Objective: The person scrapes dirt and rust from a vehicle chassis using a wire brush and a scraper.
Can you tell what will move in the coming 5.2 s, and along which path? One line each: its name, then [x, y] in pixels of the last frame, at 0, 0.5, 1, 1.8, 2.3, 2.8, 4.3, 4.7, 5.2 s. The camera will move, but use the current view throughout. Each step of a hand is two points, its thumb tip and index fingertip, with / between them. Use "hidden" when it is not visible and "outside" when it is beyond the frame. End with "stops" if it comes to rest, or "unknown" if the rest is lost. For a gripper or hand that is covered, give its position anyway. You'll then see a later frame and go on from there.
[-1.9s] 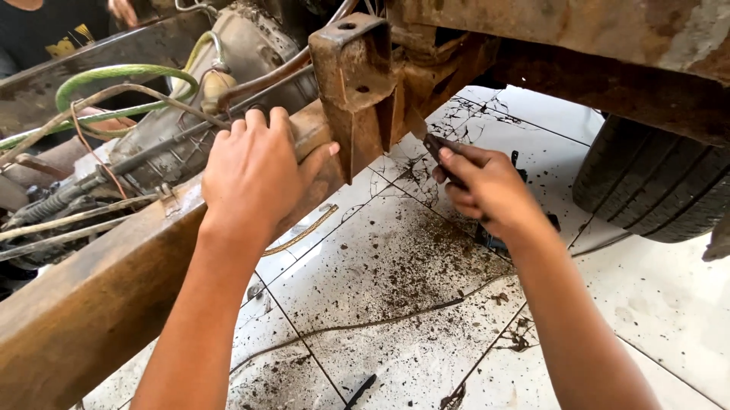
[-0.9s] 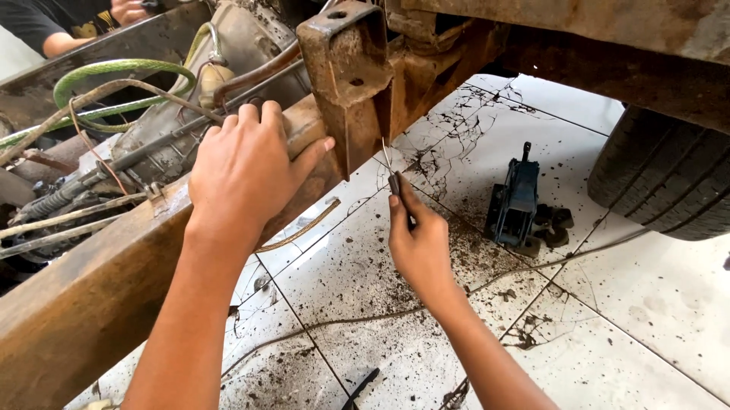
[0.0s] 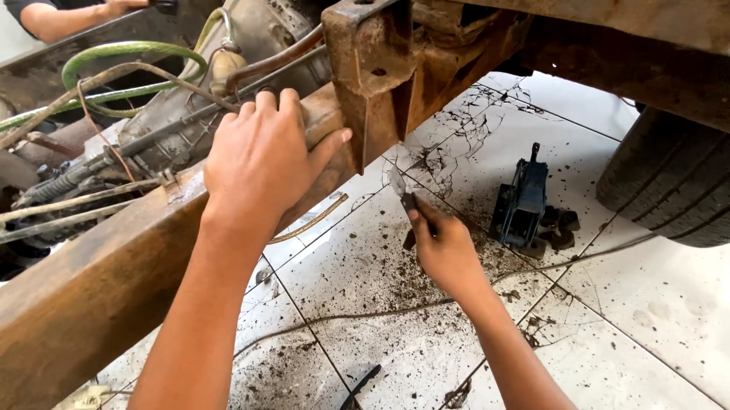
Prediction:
metal scraper with dark handle: [408, 203] [409, 197] [400, 130] [406, 158] [410, 153] [412, 156] [410, 140] [409, 171] [384, 181]
left hand: [347, 137]/[282, 111] [346, 140]/[282, 117] [345, 138]/[281, 120] [349, 139]/[287, 119] [347, 138]/[282, 119] [342, 139]/[281, 125] [349, 135]/[287, 110] [344, 141]/[281, 118] [313, 131]/[290, 106]
right hand: [417, 211]/[418, 190] [417, 212]/[417, 182] [400, 154]/[408, 113] [403, 180]/[412, 148] [405, 176]/[411, 147] [408, 171]/[409, 145] [411, 155]/[411, 138] [419, 176]/[403, 167] [399, 178]/[379, 188]

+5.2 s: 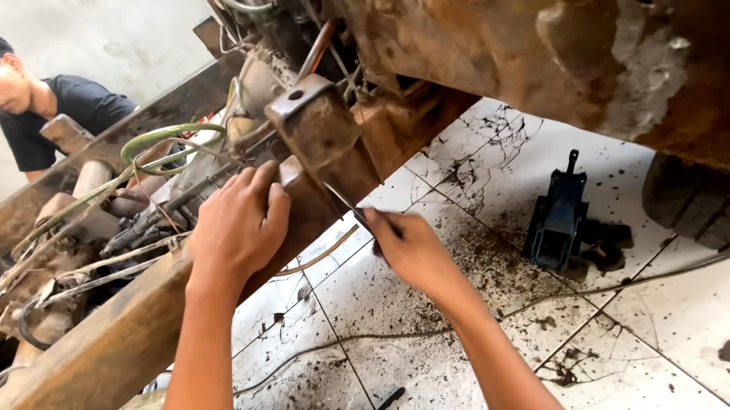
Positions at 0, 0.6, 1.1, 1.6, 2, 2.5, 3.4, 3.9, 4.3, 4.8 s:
metal scraper with dark handle: [360, 216] [361, 201] [329, 194] [315, 195] [320, 222] [320, 210] [322, 168] [304, 177] [242, 146] [171, 79]
left hand: [285, 184]/[274, 160] [276, 155]/[275, 129] [297, 199]/[254, 136] [297, 211]/[262, 159] [299, 210]/[264, 163] [296, 212]/[263, 163] [292, 217]/[260, 151] [288, 214]/[258, 157] [289, 215]/[257, 154] [281, 209]/[260, 160]
right hand: [370, 216]/[361, 220] [356, 229]/[359, 218] [326, 213]/[326, 229] [315, 224]/[314, 245] [317, 227]/[313, 253] [320, 227]/[315, 250] [322, 202]/[328, 224] [308, 202]/[314, 224] [243, 168]/[247, 134] outside

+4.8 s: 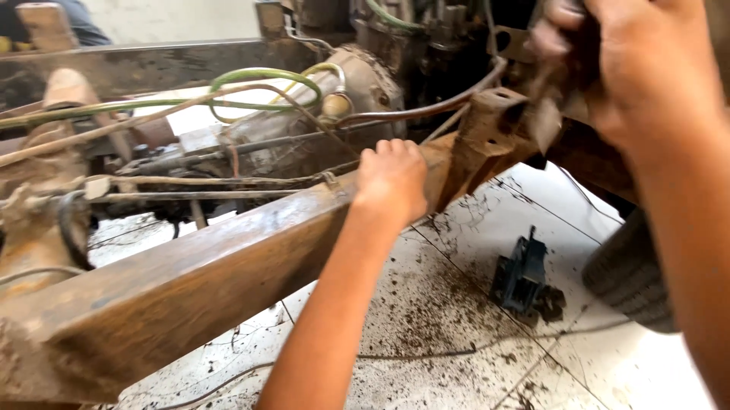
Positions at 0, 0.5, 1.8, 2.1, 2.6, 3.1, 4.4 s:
metal scraper with dark handle: [555, 71] hidden [493, 123] [500, 116] [498, 103] [474, 67] hidden
left hand: [415, 199]/[401, 149] [408, 194]/[400, 147] [424, 201]/[404, 144] [425, 200]/[406, 140] [430, 203]/[412, 140] [427, 202]/[409, 141] [425, 207]/[396, 136]

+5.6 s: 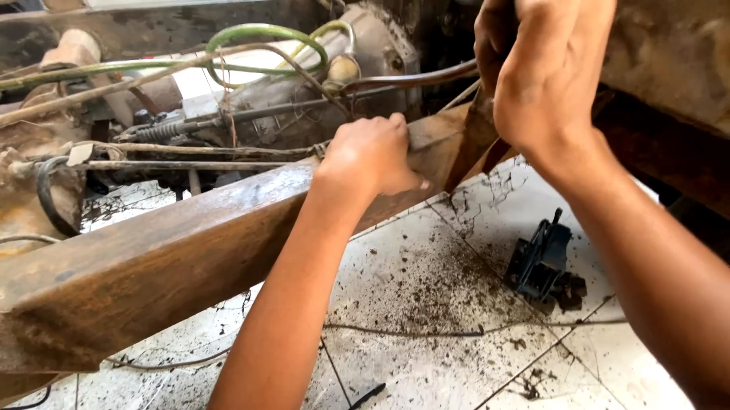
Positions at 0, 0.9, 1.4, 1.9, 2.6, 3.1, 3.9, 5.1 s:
metal scraper with dark handle: hidden hidden [587, 13] outside [654, 12] [639, 62] [632, 62] [551, 33]
left hand: [426, 190]/[390, 144] [418, 189]/[379, 141] [421, 182]/[375, 140] [423, 181]/[375, 136] [422, 183]/[375, 135] [429, 182]/[380, 136] stops
right hand: outside/[504, 63] outside/[481, 40] outside outside outside outside/[629, 40] [685, 10]/[606, 40] outside/[492, 43]

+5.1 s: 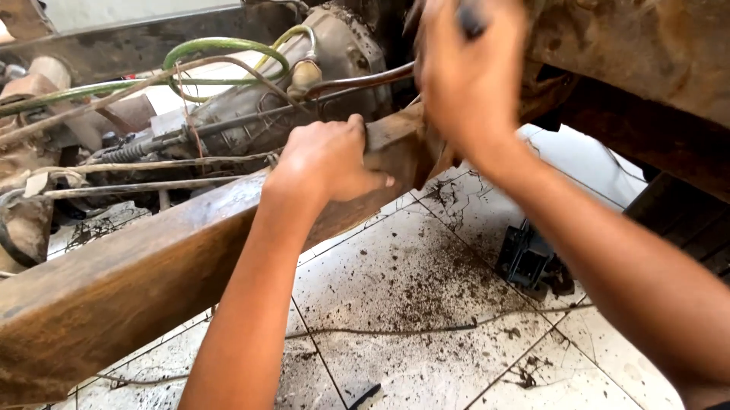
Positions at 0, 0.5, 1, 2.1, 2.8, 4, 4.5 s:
metal scraper with dark handle: [468, 25] [449, 27] hidden outside stops
wire brush with black handle: [364, 396] [364, 396] [364, 396] [365, 398] [331, 131] [381, 182] [361, 136]
left hand: [392, 190]/[348, 140] [391, 189]/[350, 133] [405, 185]/[370, 133] [392, 182]/[350, 143] outside outside/[98, 69] outside

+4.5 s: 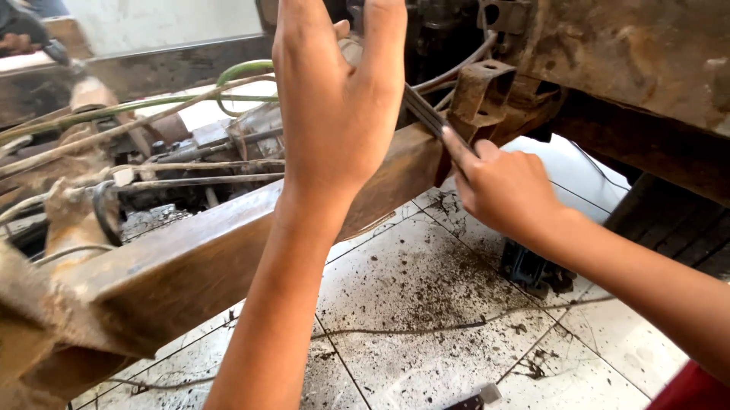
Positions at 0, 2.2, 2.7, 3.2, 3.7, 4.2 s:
wire brush with black handle: [436, 123] [521, 123] [545, 99] [571, 72] [661, 46] [717, 3]
right hand: [469, 171]/[457, 128] [557, 132]/[544, 111] [554, 116]/[562, 100] [559, 83]/[566, 80] [637, 100]/[635, 85] [669, 49]/[673, 41]

